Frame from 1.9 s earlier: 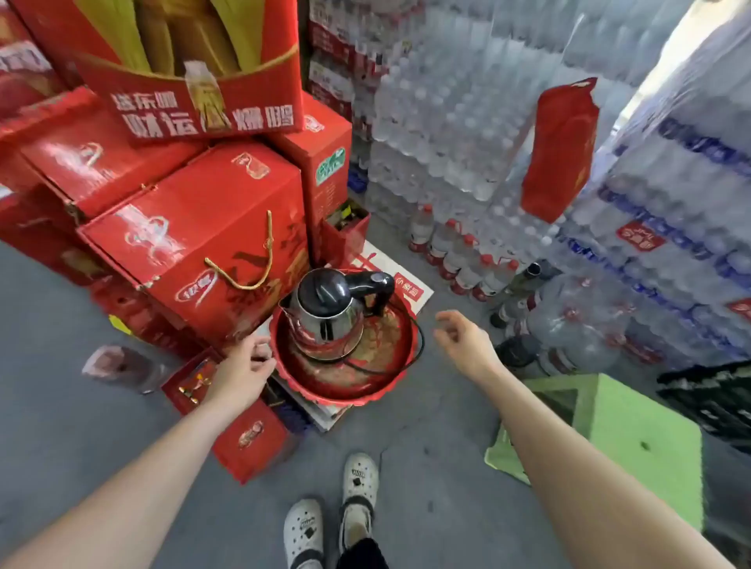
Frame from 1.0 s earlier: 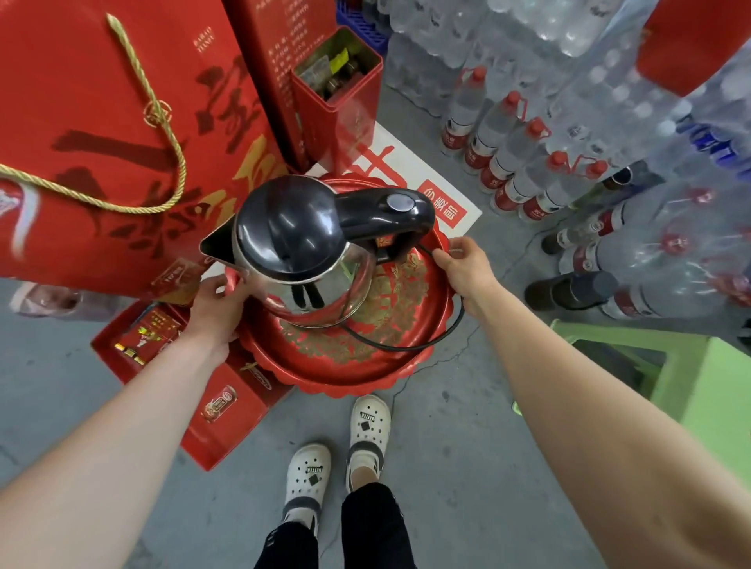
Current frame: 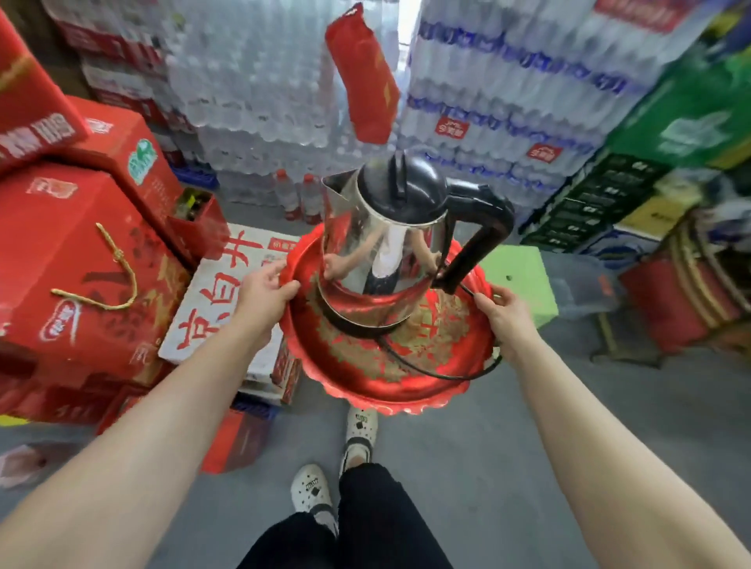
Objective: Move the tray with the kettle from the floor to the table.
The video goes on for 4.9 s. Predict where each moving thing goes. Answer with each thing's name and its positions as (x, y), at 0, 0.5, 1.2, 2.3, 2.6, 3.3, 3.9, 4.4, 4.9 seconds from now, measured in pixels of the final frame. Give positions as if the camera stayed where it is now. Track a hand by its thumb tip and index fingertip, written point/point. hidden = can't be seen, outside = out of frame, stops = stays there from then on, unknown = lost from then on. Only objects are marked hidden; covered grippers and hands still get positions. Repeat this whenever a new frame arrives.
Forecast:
red round tray: (391, 319) (571, 367) outside outside outside outside outside outside outside
steel electric kettle with black lid and handle: (385, 244) (645, 286) outside outside outside outside outside outside outside
black kettle base with cord: (361, 325) (543, 358) outside outside outside outside hidden hidden hidden
left hand: (295, 287)/(294, 267) (506, 287)/(516, 265) outside outside outside outside outside outside outside
right hand: (473, 295)/(479, 290) (708, 405)/(708, 396) outside outside outside outside outside outside outside

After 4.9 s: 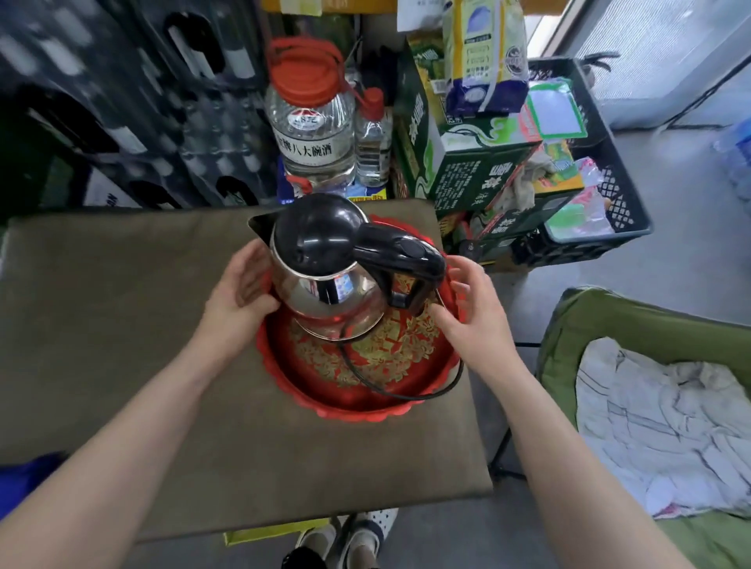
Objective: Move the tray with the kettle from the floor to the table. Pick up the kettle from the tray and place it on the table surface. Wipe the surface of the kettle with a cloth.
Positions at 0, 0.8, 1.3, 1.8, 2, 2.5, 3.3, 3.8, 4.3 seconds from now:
steel electric kettle with black lid and handle: (327, 266) (248, 303) hidden hidden hidden outside outside outside outside
blue cloth: (26, 481) (26, 481) (26, 481) (26, 481) (26, 481) (26, 481) (26, 481) outside outside
left hand: (281, 304)/(270, 245) (268, 290)/(200, 189) outside outside outside outside outside/(29, 266) outside outside
right hand: (430, 304)/(443, 262) (435, 245)/(449, 218) (51, 371)/(90, 311) outside outside outside (32, 440)/(53, 437) outside/(23, 475) outside

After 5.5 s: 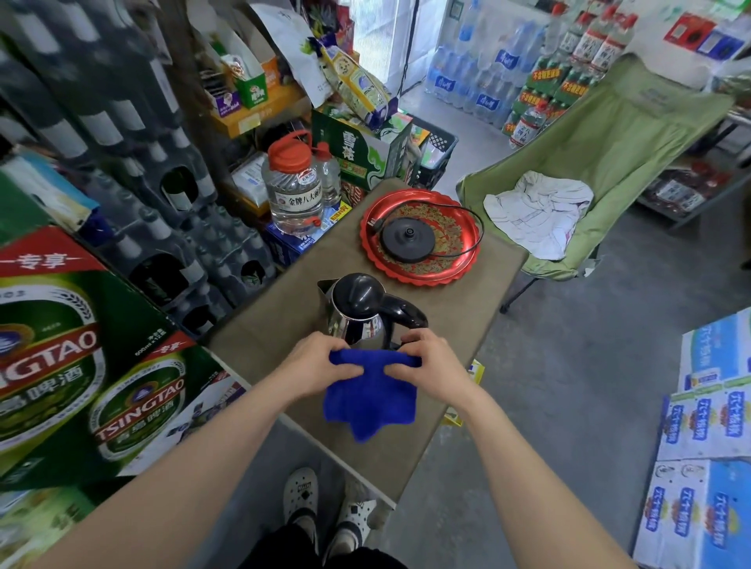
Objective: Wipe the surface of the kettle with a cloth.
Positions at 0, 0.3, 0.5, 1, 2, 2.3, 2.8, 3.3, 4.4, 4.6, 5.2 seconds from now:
steel electric kettle with black lid and handle: (359, 311) (359, 311) (358, 318) (345, 328) (336, 349) (333, 352) (329, 365) (332, 366) (322, 355) stops
blue cloth: (371, 391) (384, 384) (417, 332) (387, 322) (364, 364) (354, 352) (346, 370) (352, 370) (342, 374) (344, 377) (339, 390)
left hand: (361, 369)/(353, 367) (365, 354)/(358, 336) (348, 332)/(348, 273) (352, 331)/(350, 270) (345, 334)/(330, 291) (340, 338)/(325, 297) (336, 348)/(322, 310) (342, 351)/(323, 305) (331, 349)/(341, 287) (354, 346)/(346, 293) (355, 340)/(345, 293)
right hand: (384, 368)/(389, 362) (385, 364)/(391, 353) (414, 324)/(427, 317) (373, 348)/(380, 318) (375, 351)/(396, 332) (366, 334)/(385, 307) (356, 355)/(381, 328) (359, 351)/(382, 328) (353, 354)/(369, 332) (355, 369)/(377, 351) (357, 377)/(356, 367)

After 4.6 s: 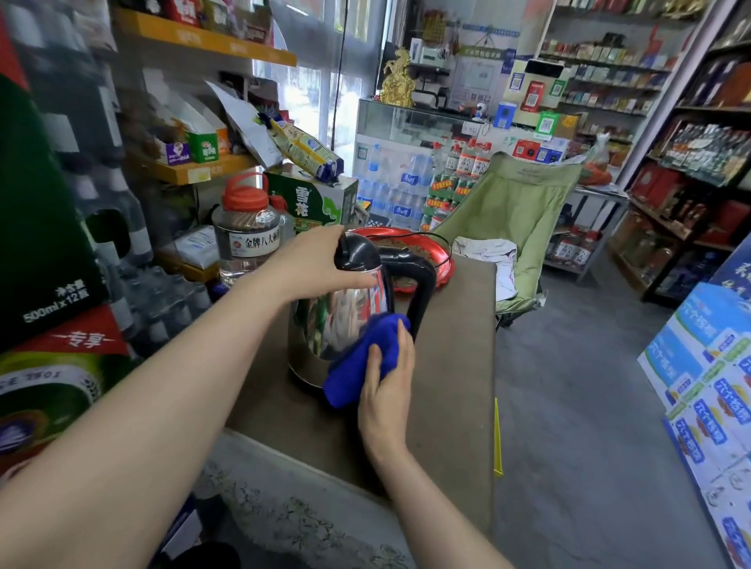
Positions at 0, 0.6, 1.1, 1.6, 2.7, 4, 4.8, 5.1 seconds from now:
blue cloth: (364, 358) (361, 380) (362, 383) (366, 352) (382, 369) (384, 320) (390, 349) (371, 341)
left hand: (382, 277)/(354, 231) (379, 275)/(351, 236) (363, 279)/(332, 234) (349, 273)/(329, 228) (370, 282)/(336, 238) (375, 269)/(343, 231) stops
right hand: (376, 347)/(398, 322) (379, 363)/(375, 347) (377, 360)/(383, 343) (374, 336)/(395, 309) (399, 349)/(403, 333) (393, 291)/(397, 273) (404, 335)/(405, 325) (362, 348)/(385, 309)

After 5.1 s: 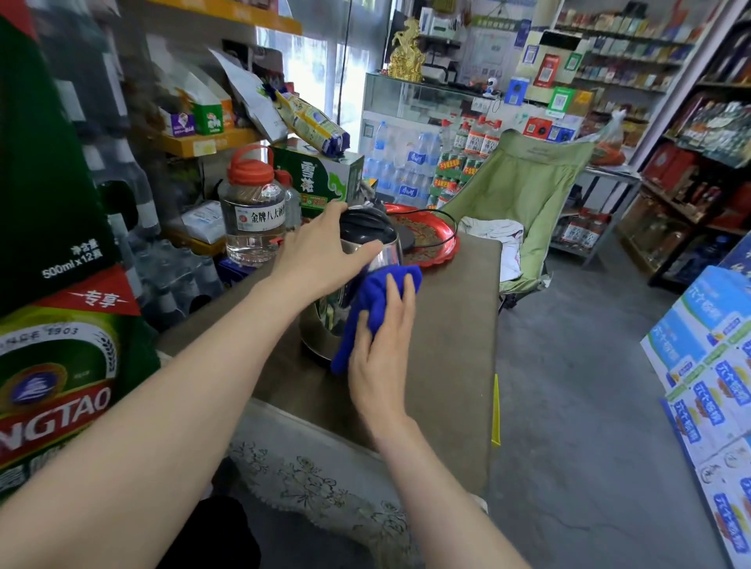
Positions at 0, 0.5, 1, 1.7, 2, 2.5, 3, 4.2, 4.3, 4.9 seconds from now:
blue cloth: (375, 307) (414, 284) (390, 290) (397, 277) (379, 278) (389, 277) (384, 262) (394, 315) (394, 303) (386, 290)
left hand: (382, 239)/(348, 202) (372, 279)/(354, 187) (373, 277)/(350, 201) (375, 268)/(336, 203) (358, 267)/(341, 202) (348, 271)/(343, 204) (344, 268)/(341, 203) (346, 233)/(351, 207) (363, 234)/(356, 200) (371, 234)/(370, 187)
right hand: (366, 314)/(390, 277) (416, 266)/(410, 245) (395, 277)/(410, 248) (404, 262)/(414, 242) (379, 287)/(381, 248) (396, 267)/(409, 240) (386, 270)/(387, 234) (408, 298)/(413, 289) (406, 284)/(421, 266) (395, 273)/(402, 252)

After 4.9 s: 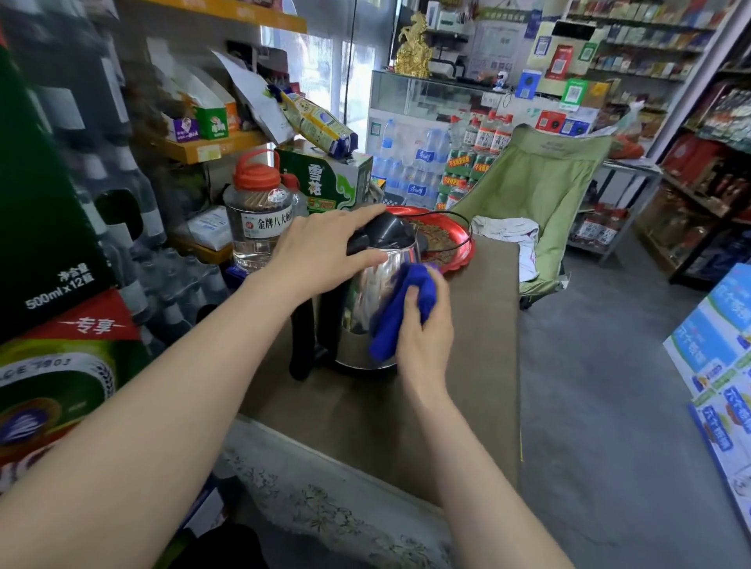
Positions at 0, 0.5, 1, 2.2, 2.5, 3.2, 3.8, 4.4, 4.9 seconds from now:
steel electric kettle with black lid and handle: (371, 293) (360, 290) (364, 289) (355, 292) (358, 294) (369, 289) (367, 289) (365, 301) (387, 287)
blue cloth: (404, 307) (384, 316) (380, 291) (370, 278) (379, 270) (384, 303) (308, 359) (357, 249) (372, 307)
left hand: (387, 247)/(384, 195) (342, 238)/(331, 207) (352, 268)/(339, 229) (341, 313)/(329, 280) (342, 312)/(330, 279) (343, 280)/(350, 265) (289, 308)/(305, 310) (365, 233)/(365, 230) (365, 349)/(392, 288)
right hand: (413, 289)/(420, 265) (399, 294)/(421, 268) (394, 325)/(377, 288) (372, 277)/(365, 244) (385, 263)/(379, 231) (379, 338)/(374, 302) (379, 311)/(355, 311) (339, 323)/(358, 284) (432, 251)/(424, 284)

